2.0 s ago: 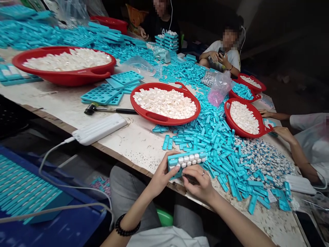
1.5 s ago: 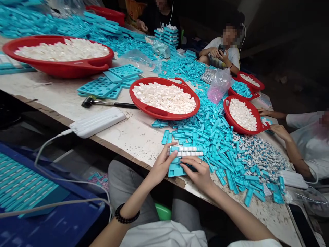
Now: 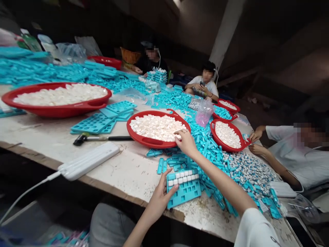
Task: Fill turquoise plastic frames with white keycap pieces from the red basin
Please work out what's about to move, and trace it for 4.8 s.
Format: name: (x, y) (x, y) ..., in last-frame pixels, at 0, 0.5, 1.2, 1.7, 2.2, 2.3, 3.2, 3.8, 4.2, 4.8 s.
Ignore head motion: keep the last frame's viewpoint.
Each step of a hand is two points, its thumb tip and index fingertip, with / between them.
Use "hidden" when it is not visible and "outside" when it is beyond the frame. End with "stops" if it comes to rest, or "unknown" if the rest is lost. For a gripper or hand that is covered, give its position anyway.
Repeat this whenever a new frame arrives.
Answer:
turquoise plastic keyboard frame: (184, 189) (182, 192) (175, 184) (174, 182) (175, 185) (175, 186) (175, 184) (175, 183) (174, 181) (175, 180)
white keycap: hidden hidden hidden hidden (184, 148) (180, 168) (175, 176) (171, 182) hidden hidden
left hand: (178, 184)/(173, 170) (173, 182)/(170, 170) (166, 175)/(163, 166) (166, 175)/(163, 165) (166, 176)/(161, 169) (166, 177)/(163, 169) (167, 178)/(165, 170) (169, 179)/(168, 169) (174, 181)/(169, 172) (174, 181)/(168, 174)
right hand: (177, 139)/(174, 136) (172, 132)/(174, 132) (175, 132)/(174, 130) (175, 130)/(173, 127) (184, 150)/(182, 146) (181, 169)/(179, 165) (174, 185)/(172, 180) stops

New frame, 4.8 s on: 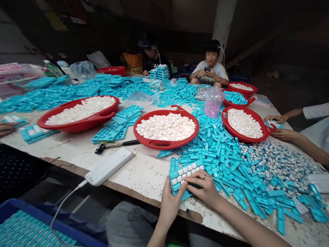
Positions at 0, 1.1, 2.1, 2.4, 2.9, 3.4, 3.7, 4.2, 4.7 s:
small blue and white key switch: hidden hidden hidden hidden hidden (248, 149) (232, 156) (202, 172) hidden
right hand: (187, 184)/(183, 179) (187, 183)/(185, 180) (212, 170)/(206, 165) (252, 152)/(249, 150) (256, 156)/(254, 154) (250, 151)/(249, 147) (233, 158)/(233, 156) (204, 173)/(203, 170) (193, 186)/(189, 184)

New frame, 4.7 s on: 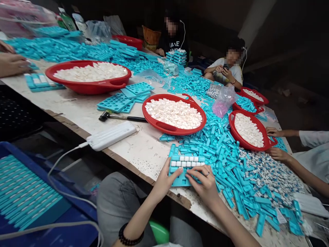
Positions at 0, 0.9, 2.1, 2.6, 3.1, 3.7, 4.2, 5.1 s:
left hand: (183, 166)/(181, 156) (182, 170)/(174, 156) (183, 171)/(174, 156) (183, 170)/(176, 156) (183, 170)/(176, 156) (185, 169)/(179, 156) (185, 168)/(180, 158) (182, 169)/(177, 156)
right hand: (189, 175)/(187, 172) (191, 177)/(188, 174) (189, 177)/(186, 173) (189, 176)/(187, 175) (190, 176)/(187, 174) (191, 176)/(188, 174) (191, 176)/(187, 175) (175, 114)/(175, 112)

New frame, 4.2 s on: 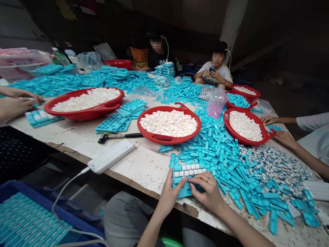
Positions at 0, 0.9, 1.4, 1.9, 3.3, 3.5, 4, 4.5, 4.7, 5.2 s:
white keycap: hidden hidden (168, 123) (198, 166) (190, 180) (189, 180) (189, 180) (187, 183) stops
left hand: (185, 175)/(180, 166) (183, 177)/(177, 164) (182, 176)/(174, 165) (184, 177)/(178, 165) (185, 174)/(182, 165) (184, 174)/(181, 164) (189, 177)/(183, 165) (185, 181)/(178, 169) (186, 183)/(179, 171) (189, 186)/(181, 171)
right hand: (193, 183)/(188, 182) (169, 123)/(169, 121) (169, 126)/(166, 125) (202, 168)/(195, 164) (193, 182)/(190, 178) (192, 182)/(189, 178) (192, 183)/(188, 179) (185, 191)/(205, 157) (186, 188)/(202, 160) (190, 184)/(202, 164)

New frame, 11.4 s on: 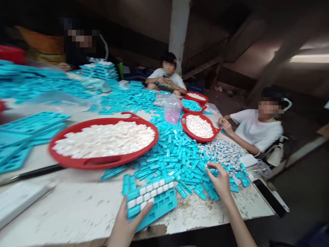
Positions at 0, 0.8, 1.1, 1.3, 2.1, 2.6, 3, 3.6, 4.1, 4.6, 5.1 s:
small blue and white key switch: (207, 166) (158, 198) (158, 198) (157, 199) (156, 195) (155, 199) (156, 199) (156, 201) (153, 200) (154, 197) hidden
white keycap: hidden hidden hidden hidden hidden hidden hidden (130, 153) (160, 188) (166, 180) (157, 196)
right hand: (208, 168)/(207, 166) (160, 201)/(153, 199) (160, 200)/(155, 199) (160, 200)/(154, 199) (114, 149)/(105, 150) (116, 147)/(114, 147) (125, 144)/(122, 147) (131, 154)/(128, 151) (163, 189)/(158, 190) (169, 183)/(167, 182) (160, 198)/(158, 195)

